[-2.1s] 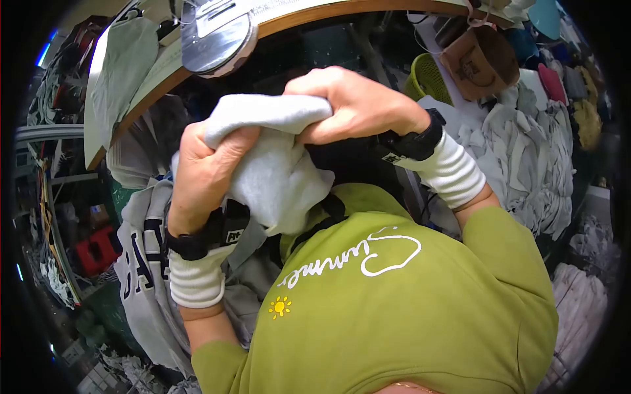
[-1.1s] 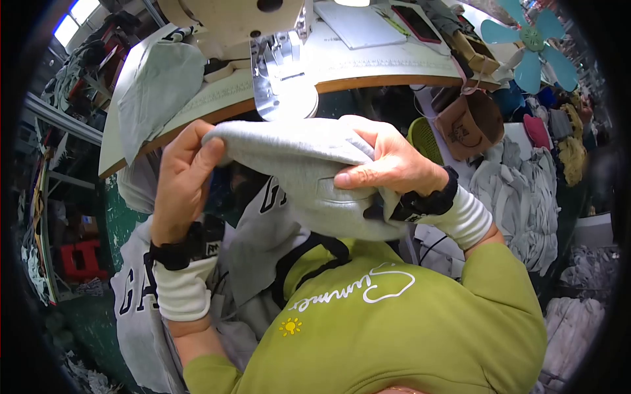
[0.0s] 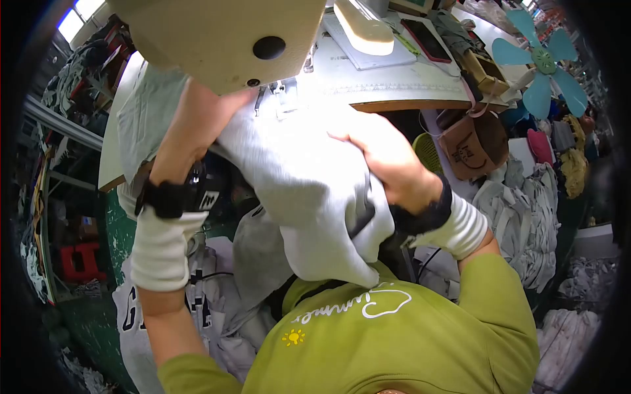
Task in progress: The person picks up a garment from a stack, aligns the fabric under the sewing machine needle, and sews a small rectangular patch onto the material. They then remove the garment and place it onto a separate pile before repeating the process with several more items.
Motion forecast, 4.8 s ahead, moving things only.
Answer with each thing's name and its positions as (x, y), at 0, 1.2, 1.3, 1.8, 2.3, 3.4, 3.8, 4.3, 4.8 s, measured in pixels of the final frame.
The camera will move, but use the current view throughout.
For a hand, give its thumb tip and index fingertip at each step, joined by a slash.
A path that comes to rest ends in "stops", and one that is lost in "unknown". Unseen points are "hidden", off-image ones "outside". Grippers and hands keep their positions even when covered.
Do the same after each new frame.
grey GAP sweatshirt panel: (301, 182) (253, 173) (253, 160) (299, 132) (318, 151) (297, 134) (299, 130) (304, 131) (291, 132)
left hand: (251, 86)/(247, 82) (123, 141)/(121, 145) (114, 62)/(101, 71) (305, 173)/(297, 150) (302, 177)/(299, 155) (316, 176)/(300, 146) (315, 180)/(298, 144) (311, 175)/(299, 144) (310, 179)/(293, 146)
right hand: (327, 129)/(313, 132) (322, 131)/(312, 123) (321, 137)/(310, 137) (320, 155)/(305, 156) (307, 86)/(307, 90) (297, 76)/(293, 63) (299, 78)/(292, 67) (301, 78)/(295, 65) (290, 79)/(287, 67)

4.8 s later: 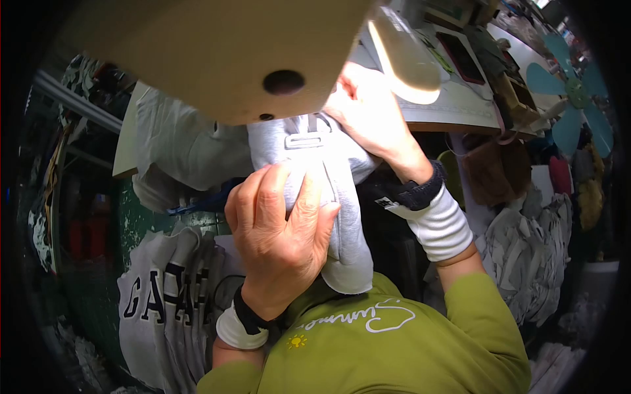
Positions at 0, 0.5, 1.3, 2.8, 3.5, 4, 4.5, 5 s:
grey GAP sweatshirt panel: (311, 158) (284, 146) (298, 159) (288, 304) (314, 307) (287, 314) (107, 300) (139, 311)
left hand: (326, 210)/(311, 176) (303, 223)/(294, 195) (238, 147)/(270, 136) (272, 319)/(272, 311) (282, 284)/(278, 271) (290, 341)/(274, 329) unknown
right hand: (315, 97)/(313, 81) (314, 94)/(341, 105) (327, 93)/(344, 106) (315, 332)/(312, 324) (358, 337)/(341, 336) (332, 323)/(319, 315) (95, 313)/(93, 310) (176, 374)/(162, 374)

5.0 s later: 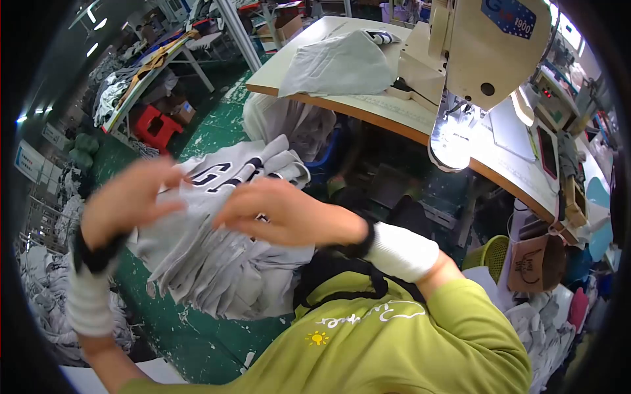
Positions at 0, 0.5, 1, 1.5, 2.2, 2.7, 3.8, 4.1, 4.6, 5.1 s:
grey GAP sweatshirt panel: (340, 64) (348, 61) (370, 116) (401, 242) (457, 241) (423, 259) (404, 241) (410, 237) (446, 220) (431, 215)
left hand: (183, 205)/(188, 187) (345, 88)/(343, 79) (362, 86)/(371, 95) (381, 204)/(388, 206) (363, 202)/(378, 184) (386, 246)/(409, 229) (403, 239)/(415, 223) (365, 232)/(377, 215) (475, 185)/(484, 169) (411, 141)/(402, 133)
right hand: (244, 229)/(228, 221) (473, 278)/(470, 285) (399, 211)/(411, 173) (435, 239)/(430, 229) (456, 307)/(451, 303) (415, 313)/(416, 298) (419, 256)/(425, 229) (439, 233)/(432, 233) (453, 208)/(462, 195) (440, 221)/(443, 211)

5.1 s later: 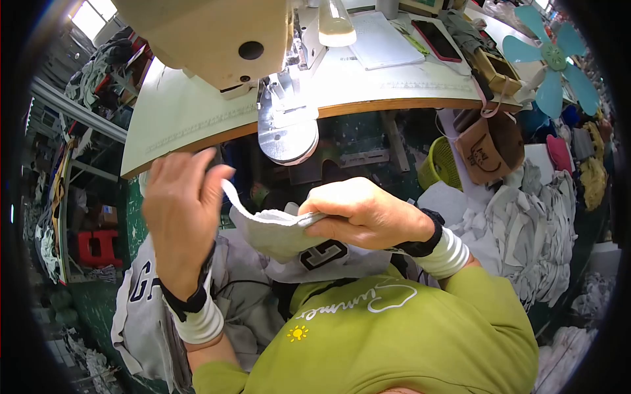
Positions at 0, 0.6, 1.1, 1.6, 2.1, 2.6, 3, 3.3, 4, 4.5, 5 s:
grey GAP sweatshirt panel: (296, 236) (298, 218) (306, 205) (308, 181) (303, 163) (298, 169) (308, 176) (321, 164) (317, 147) (319, 149) (320, 143)
left hand: (227, 172)/(215, 171) (267, 165)/(269, 166) (260, 156)/(252, 150) (250, 107)/(252, 116) (253, 132)/(271, 137) (256, 134)/(259, 117) (268, 124)/(250, 98) (273, 160)/(268, 137) (305, 170)/(297, 138) (302, 162)/(294, 139) (302, 162)/(294, 135)
right hand: (313, 233)/(310, 220) (304, 190)/(318, 188) (313, 167)/(316, 168) (332, 139)/(313, 126) (313, 98)/(303, 100) (311, 107)/(303, 106) (311, 111)/(302, 105) (313, 105)/(303, 105) (321, 82)/(307, 80) stops

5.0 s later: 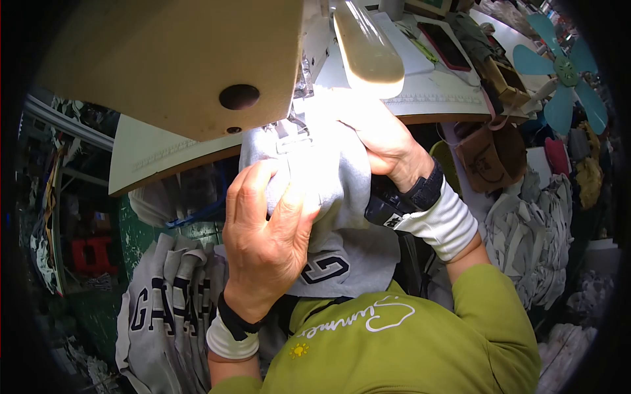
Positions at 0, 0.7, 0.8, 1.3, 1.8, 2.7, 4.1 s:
grey GAP sweatshirt panel: (330, 187) (324, 184) (322, 194) (353, 231) (325, 217) (288, 315) (299, 210)
left hand: (308, 209)/(299, 181) (299, 209)/(294, 182) (287, 207)/(287, 183) (292, 206)/(295, 179) (303, 213)/(301, 183) (285, 330)/(261, 299) (243, 149)/(233, 140)
right hand: (327, 108)/(312, 107) (325, 113)/(317, 116) (326, 115)/(319, 118) (380, 212)/(383, 209) (378, 217)/(374, 209) (339, 309)/(343, 299) (311, 125)/(310, 124)

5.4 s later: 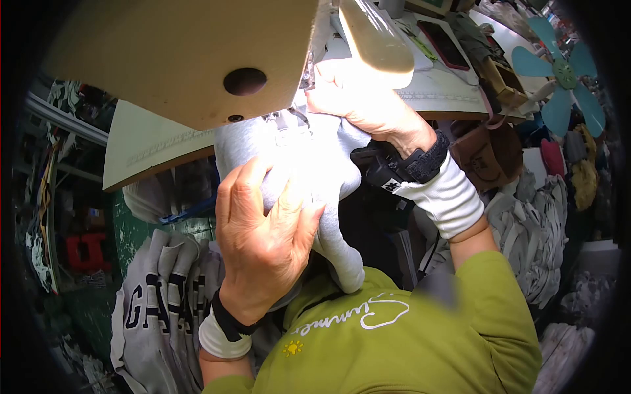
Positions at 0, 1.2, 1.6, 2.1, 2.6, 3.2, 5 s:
grey GAP sweatshirt panel: (301, 172) (309, 173) (311, 173) (310, 168) (270, 184) (284, 231) (310, 255)
right hand: (308, 102)/(295, 95) (308, 105)/(293, 96) (308, 103)/(294, 96) (323, 106)/(313, 94) (320, 254)/(305, 200) (340, 231)/(322, 203) (359, 194)/(356, 170)

